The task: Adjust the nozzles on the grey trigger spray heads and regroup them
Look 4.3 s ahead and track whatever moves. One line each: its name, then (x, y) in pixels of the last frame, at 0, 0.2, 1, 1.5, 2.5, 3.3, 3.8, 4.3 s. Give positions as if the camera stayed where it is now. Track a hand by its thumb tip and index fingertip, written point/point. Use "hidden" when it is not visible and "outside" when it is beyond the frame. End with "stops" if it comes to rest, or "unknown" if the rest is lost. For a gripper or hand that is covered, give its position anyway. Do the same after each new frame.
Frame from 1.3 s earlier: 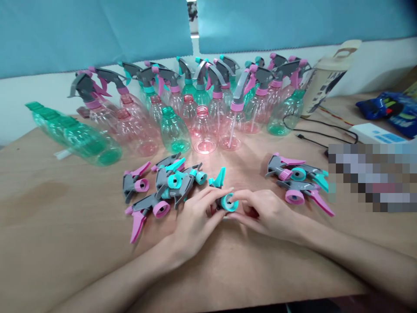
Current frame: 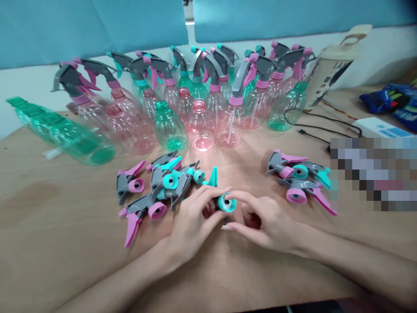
grey and teal spray head: (220, 199) (222, 201) (226, 205) (227, 206) (224, 203) (222, 201) (223, 202) (226, 203)
small white gasket: (227, 203) (230, 205) hidden hidden (246, 200) (250, 186) (239, 205) (236, 208)
left hand: (224, 210)/(230, 195) (221, 211)/(233, 197) (230, 217)/(238, 205) (232, 220)/(240, 207) (224, 215)/(235, 200) (224, 213)/(233, 200) (226, 213)/(233, 201) (228, 215)/(236, 202)
right hand: (230, 226)/(224, 201) (233, 219)/(229, 205) (232, 228)/(239, 227) (231, 227)/(245, 230) (238, 206)/(247, 202) (246, 186)/(250, 206) (238, 211)/(260, 231) (243, 190)/(259, 221)

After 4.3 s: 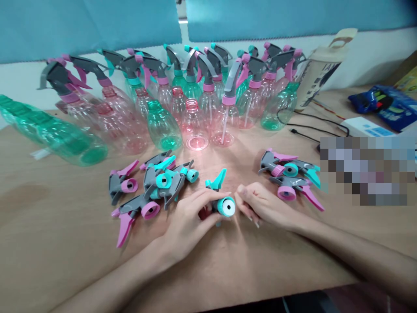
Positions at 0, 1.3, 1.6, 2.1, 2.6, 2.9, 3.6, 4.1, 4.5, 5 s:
grey and teal spray head: (219, 202) (217, 201) (217, 200) (217, 200) (216, 198) (214, 199) (215, 198) (217, 200) (188, 189) (137, 176)
small white gasket: (229, 207) (226, 206) (225, 204) (222, 206) (223, 202) (223, 202) (222, 201) (209, 199) (194, 197) (138, 180)
left hand: (221, 214)/(228, 201) (220, 214)/(229, 196) (219, 212)/(229, 194) (219, 213)/(230, 193) (218, 210)/(229, 191) (217, 211)/(227, 192) (217, 209)/(225, 190) (221, 213)/(229, 195) (196, 208)/(192, 185) (132, 184)/(143, 169)
right hand: (235, 188)/(250, 219) (235, 211)/(230, 203) (236, 209)/(227, 202) (231, 213)/(224, 206) (235, 205)/(226, 201) (229, 207)/(223, 204) (233, 206)/(224, 203) (227, 210)/(223, 207) (246, 208)/(239, 203) (226, 215)/(220, 204)

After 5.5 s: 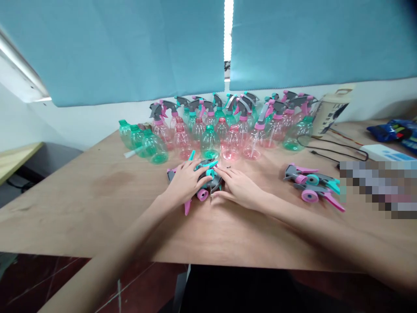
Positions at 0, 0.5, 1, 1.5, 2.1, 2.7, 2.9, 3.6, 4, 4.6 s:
grey and pink spray head: (316, 192) (316, 192) (316, 192) (315, 191) (313, 189) (291, 187) (274, 188) (263, 184) (261, 185) (267, 188)
grey and teal spray head: (217, 181) (225, 185) (231, 188) (247, 197) (226, 173) (233, 176) stops
grey and teal spray head: (207, 170) (205, 171) (201, 164) stops
small white gasket: hidden hidden hidden hidden (311, 189) (299, 179) (280, 180) (272, 177) (270, 177) (277, 181)
left hand: (210, 177)/(210, 169) (204, 177)/(205, 174) (221, 185)/(225, 180) (261, 183)/(265, 181) (261, 185)/(256, 186) (289, 190)/(289, 176) (280, 189)/(280, 179) (270, 183)/(273, 172) (270, 183)/(270, 171) (273, 185)/(278, 174)
right hand: (213, 196)/(213, 170) (230, 193)/(226, 181) (222, 182)/(216, 177) (264, 183)/(259, 173) (322, 196)/(307, 183) (301, 187)/(295, 179) (286, 190)/(282, 180) (282, 185)/(275, 178) (276, 195)/(269, 176) (280, 189)/(278, 179)

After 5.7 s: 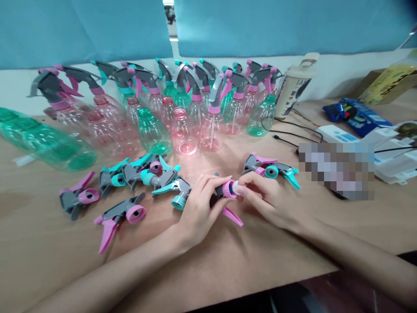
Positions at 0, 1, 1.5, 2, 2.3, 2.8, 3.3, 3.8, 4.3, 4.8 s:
grey and pink spray head: (223, 195) (222, 193) (227, 196) (232, 200) (235, 206) (231, 200) (231, 200) (233, 204) stops
small white gasket: (237, 188) (249, 174) (251, 181) (245, 194) (246, 200) (240, 192) (238, 195) (241, 198) stops
left hand: (231, 197)/(230, 183) (227, 195)/(228, 180) (234, 196)/(234, 183) (237, 203)/(239, 188) (242, 208)/(245, 194) (238, 203)/(238, 187) (237, 203)/(238, 186) (240, 207)/(241, 188) stops
right hand: (239, 190)/(237, 194) (248, 171)/(240, 179) (246, 181)/(242, 182) (237, 201)/(239, 181) (235, 208)/(235, 184) (247, 181)/(240, 174) (248, 190)/(247, 182) (251, 202)/(245, 197) stops

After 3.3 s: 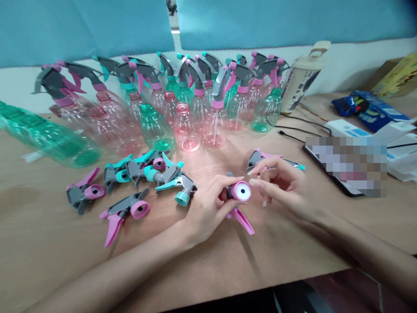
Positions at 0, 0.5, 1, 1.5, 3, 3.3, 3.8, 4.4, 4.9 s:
grey and pink spray head: (235, 197) (237, 200) (237, 201) (237, 200) (235, 199) (236, 198) (236, 202) (186, 177) (154, 181)
small white gasket: (242, 191) (245, 194) (247, 194) (246, 194) hidden hidden hidden (193, 166) hidden
left hand: (241, 200)/(242, 182) (244, 204)/(245, 184) (246, 204)/(247, 185) (244, 203)/(247, 184) (242, 201)/(247, 183) (243, 203)/(246, 184) (242, 204)/(246, 186) (198, 177)/(198, 154) (175, 167)/(178, 153)
right hand: (252, 186)/(252, 178) (256, 199)/(250, 194) (254, 198)/(252, 195) (254, 196)/(249, 195) (248, 198)/(246, 197) (248, 197)/(244, 194) (248, 200)/(243, 198) (247, 188)/(243, 183) (252, 170)/(251, 170)

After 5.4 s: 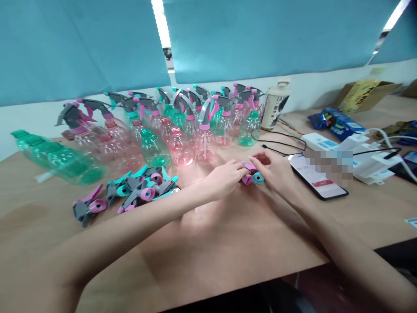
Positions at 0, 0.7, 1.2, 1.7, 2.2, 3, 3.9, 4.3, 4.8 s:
grey and pink spray head: (248, 173) (214, 196) (207, 201) (202, 199) (203, 198) (208, 201) (209, 204) (205, 199) (208, 202)
grey and teal spray head: (262, 175) (266, 176) (240, 178) stops
small white gasket: hidden (220, 199) (215, 202) (210, 200) (210, 199) (215, 203) (215, 202) (216, 201) (220, 204)
left hand: (240, 181)/(247, 178) (221, 207)/(223, 195) (217, 210)/(217, 200) (213, 208)/(213, 197) (214, 207)/(214, 195) (214, 212)/(218, 202) (221, 215)/(223, 205) (214, 209)/(217, 198) (214, 210)/(219, 199)
right hand: (251, 160)/(252, 160) (232, 181)/(235, 176) (222, 178)/(220, 179) (211, 216)/(213, 198) (211, 216)/(210, 197) (210, 222)/(212, 201) (213, 218)/(223, 217) (213, 204)/(220, 200) (220, 199)/(226, 194)

